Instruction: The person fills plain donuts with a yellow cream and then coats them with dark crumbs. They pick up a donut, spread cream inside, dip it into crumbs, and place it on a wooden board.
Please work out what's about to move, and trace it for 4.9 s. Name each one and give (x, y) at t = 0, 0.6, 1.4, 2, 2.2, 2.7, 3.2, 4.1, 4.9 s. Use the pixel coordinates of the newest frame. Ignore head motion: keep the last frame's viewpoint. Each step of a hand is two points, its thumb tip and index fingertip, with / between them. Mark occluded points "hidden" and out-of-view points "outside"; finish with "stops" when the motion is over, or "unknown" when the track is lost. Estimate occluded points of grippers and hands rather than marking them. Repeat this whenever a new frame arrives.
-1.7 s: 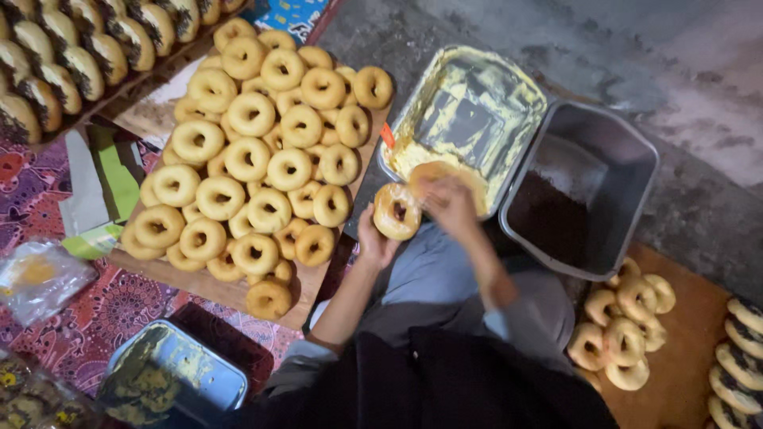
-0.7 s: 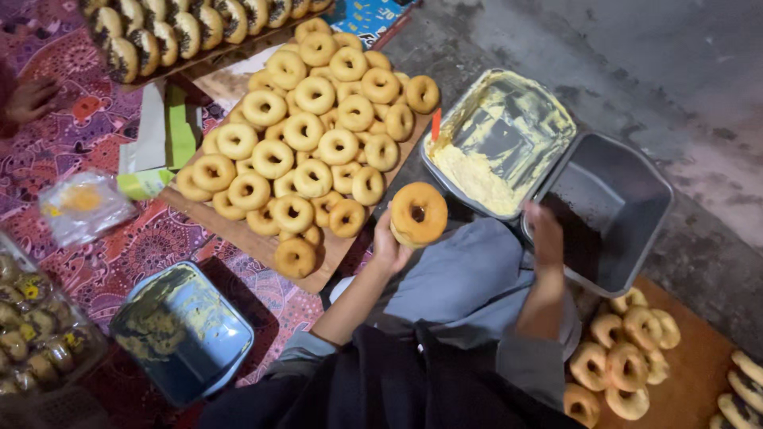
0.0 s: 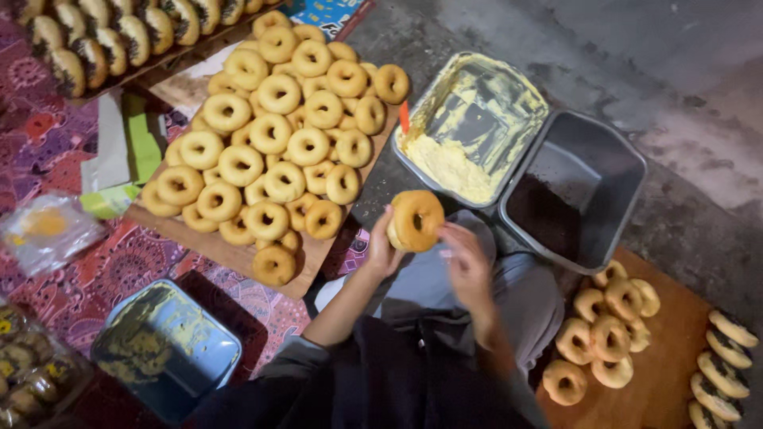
ring donut: (401, 234) (391, 205) (432, 225) (455, 234) (459, 226) (470, 253) (467, 241) (552, 232) (621, 330)
ring donut: (417, 219) (407, 189) (466, 187) (493, 210) (482, 223) (547, 223) (640, 376) outside outside
left hand: (386, 207)/(411, 204) (376, 188)/(402, 187) (415, 219)/(437, 212) (442, 209)/(467, 213) (447, 205)/(473, 212) (451, 236)/(472, 242) (448, 220)/(471, 226) (470, 229)/(484, 237) (459, 216)/(480, 223)
right hand: (448, 254)/(450, 235) (417, 205)/(416, 189) (442, 204)/(453, 186) (465, 239)/(479, 213) (488, 252)/(493, 219) (541, 235)/(540, 225) (647, 400)/(658, 392) (560, 241)/(557, 234) (634, 359)/(630, 348)

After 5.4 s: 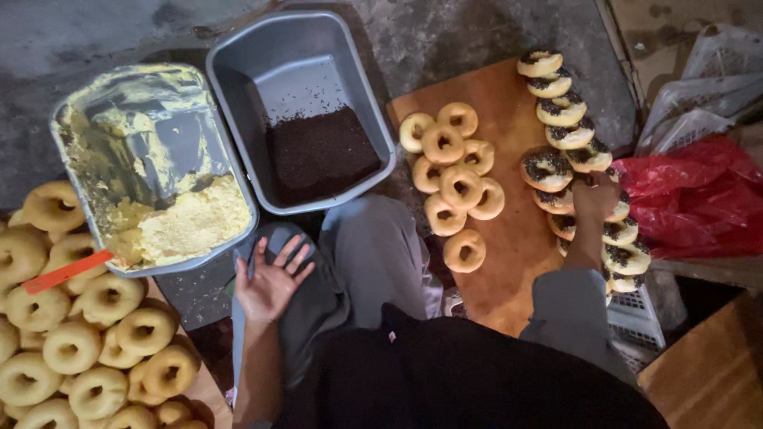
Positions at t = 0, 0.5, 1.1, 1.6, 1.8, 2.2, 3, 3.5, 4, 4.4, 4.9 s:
ring donut: (461, 186) (461, 186) (455, 178) (392, 157) (298, 250) (155, 374) (117, 330) (119, 279) (108, 351) (129, 335) (172, 291)
ring donut: (442, 144) (442, 144) (442, 144) (392, 172) (278, 296) (198, 342) (150, 323) (166, 303) (154, 329) (158, 312) (196, 280)
left hand: (237, 259)/(265, 240) (237, 257)/(266, 238) (231, 257)/(259, 237) (256, 255)/(279, 234) (258, 262)/(279, 238) (190, 313)/(204, 290) (153, 296)/(176, 270) (166, 289)/(181, 270) (154, 301)/(178, 270) (164, 297)/(185, 262) (197, 269)/(221, 238)
right hand: (563, 185)/(604, 170) (532, 200)/(580, 163) (460, 172)/(483, 154) (400, 153)/(408, 140) (325, 212)/(324, 193) (235, 324)/(220, 302) (193, 273)/(177, 265) (194, 261)/(173, 245) (207, 304)/(186, 282) (216, 289)/(197, 268) (259, 265)/(224, 241)

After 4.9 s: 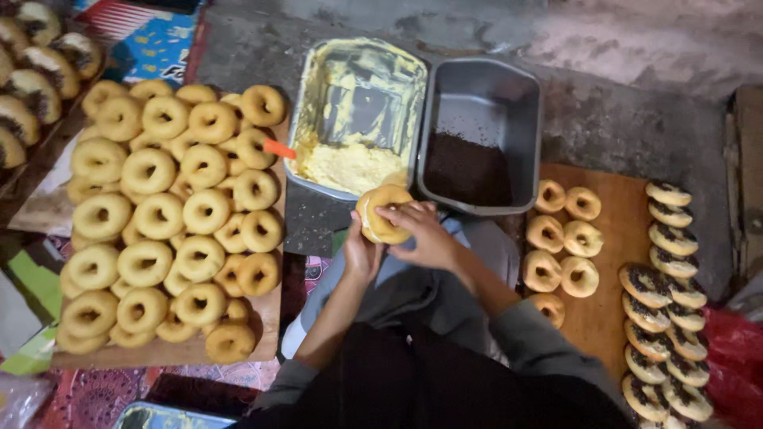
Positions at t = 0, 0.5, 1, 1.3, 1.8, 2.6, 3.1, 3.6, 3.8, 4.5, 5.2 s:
ring donut: (389, 212) (460, 180) (585, 236) (637, 267) stops
ring donut: (371, 219) (408, 238) (387, 238) (406, 236) (450, 229) (544, 226) (625, 251) (635, 241) stops
ring donut: (578, 276) (578, 276) (578, 276) (578, 276) (578, 276) (578, 276) (578, 276) (578, 276) (578, 276) (480, 260) (343, 238)
ring donut: (582, 238) (582, 238) (582, 238) (582, 238) (582, 238) (582, 238) (582, 238) (582, 238) (582, 238) (584, 242) (340, 245)
left hand: (352, 215)/(376, 203) (385, 237)/(404, 230) (365, 231)/(387, 223) (385, 228)/(407, 222) (412, 226)/(424, 229) (381, 216)/(402, 216) (380, 209)/(403, 210) (384, 209)/(406, 210) (384, 209)/(407, 209) (383, 214)/(406, 213) (325, 228)/(348, 218)
right hand: (405, 236)/(398, 204) (467, 187)/(463, 178) (601, 252)/(600, 245) (650, 275)/(657, 271) (478, 208)/(459, 203) (571, 226)/(561, 217) (653, 255)/(661, 255) (613, 264)/(669, 248) (613, 249)/(671, 239) (596, 241)/(616, 245) (355, 245)/(356, 225)

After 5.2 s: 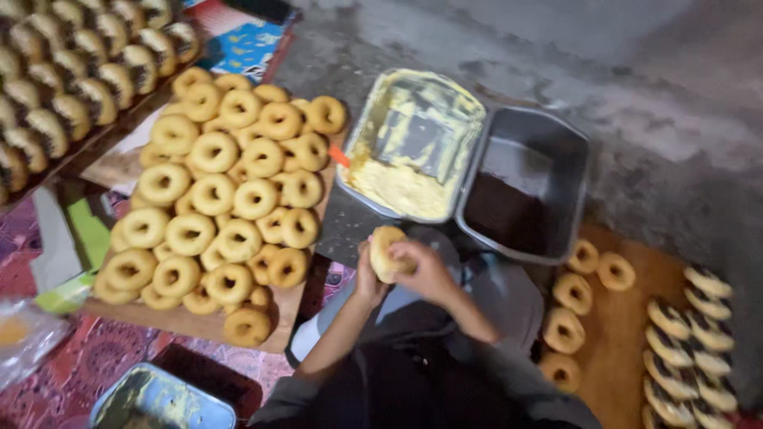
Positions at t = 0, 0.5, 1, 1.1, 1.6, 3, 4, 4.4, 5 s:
ring donut: (391, 251) (393, 187) (366, 211) (380, 197) (409, 232) (495, 214) (665, 285) stops
ring donut: (380, 257) (349, 226) (350, 226) (360, 225) (394, 237) (438, 249) (482, 253) (503, 198) (622, 250)
left hand: (370, 238)/(392, 234) (328, 222)/(351, 215) (338, 217)/(361, 210) (341, 216)/(362, 209) (382, 223)/(400, 219) (411, 241)/(430, 239) (455, 245)/(462, 245) (436, 234)/(447, 235) (426, 229)/(443, 227)
right hand: (398, 261)/(401, 242) (383, 208)/(380, 192) (379, 219)/(374, 201) (380, 218)/(378, 197) (417, 249)/(421, 230) (500, 214)/(496, 206) (574, 258)/(570, 255) (501, 209)/(496, 202) (634, 272)/(634, 259)

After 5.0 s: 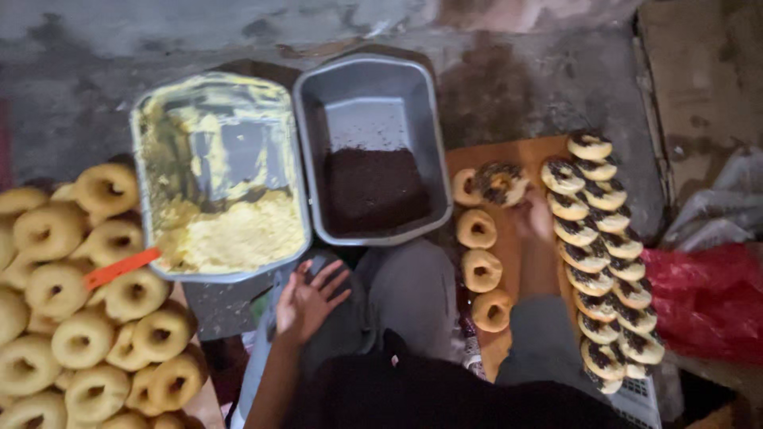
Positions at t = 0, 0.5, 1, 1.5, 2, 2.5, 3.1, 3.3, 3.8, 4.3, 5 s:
ring donut: (502, 184) (550, 156) stops
ring donut: (504, 189) (504, 189) (407, 230) (293, 279) (220, 316) (222, 302) (233, 313) (230, 319) (287, 298) (292, 269) (313, 280)
ring donut: (469, 187) (469, 187) (474, 183) (319, 292) (245, 241) (203, 287) (241, 256) (212, 320) (267, 285) (350, 188) (480, 242)
left hand: (291, 276)/(309, 262) (292, 273)/(311, 258) (299, 275)/(315, 262) (289, 290)/(272, 287) (181, 330)/(201, 309) (192, 322)/(214, 296) (187, 328)/(220, 298) (189, 321)/(224, 293) (256, 303)/(278, 283) (270, 275)/(291, 255) (289, 282)/(307, 266)
right hand: (524, 190)/(521, 175) (567, 167)/(586, 158) (478, 182)/(493, 174) (330, 263)/(313, 260) (251, 244)/(239, 235) (231, 300)/(219, 281) (231, 278)/(218, 263) (235, 316)/(214, 303) (269, 323)/(255, 303) (362, 209)/(347, 185) (498, 245)/(488, 232)

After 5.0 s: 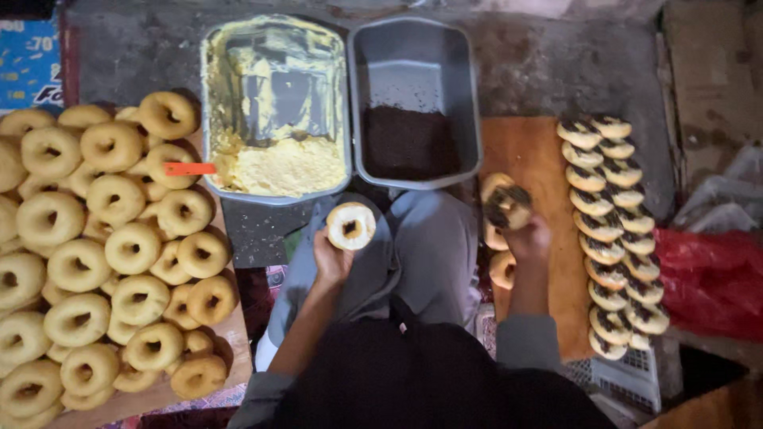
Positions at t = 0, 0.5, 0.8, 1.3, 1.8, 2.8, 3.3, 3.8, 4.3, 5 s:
ring donut: (351, 226) (341, 223) (341, 225) (396, 237) (406, 153) (581, 323) (579, 323) (570, 319) (570, 319) hidden
ring donut: (509, 206) (580, 361) (578, 348) (573, 346) (573, 346) (573, 346) (573, 346) (573, 346) hidden hidden
ring donut: (503, 269) (503, 269) (503, 269) (503, 269) (503, 269) (503, 269) (503, 269) (525, 259) (383, 233) (232, 229)
ring donut: (496, 235) (496, 235) (496, 235) (496, 235) (496, 235) (496, 235) (496, 235) (496, 235) (361, 237) (268, 235)
left hand: (328, 226)/(345, 213) (320, 226)/(338, 213) (319, 226)/(338, 212) (376, 213)/(393, 214) (356, 207)/(373, 204) (351, 220)/(372, 215) (349, 223)/(368, 216) (343, 225)/(357, 216) (326, 234)/(350, 221) (213, 243)/(236, 222)
right hand: (526, 210)/(516, 198) (605, 375)/(604, 372) (603, 366)/(605, 370) (421, 221)/(408, 209) (411, 152)/(408, 146) (600, 335)/(620, 342) (565, 330)/(619, 326) (519, 244)/(544, 245) (384, 223)/(390, 203) (263, 218)/(242, 206)

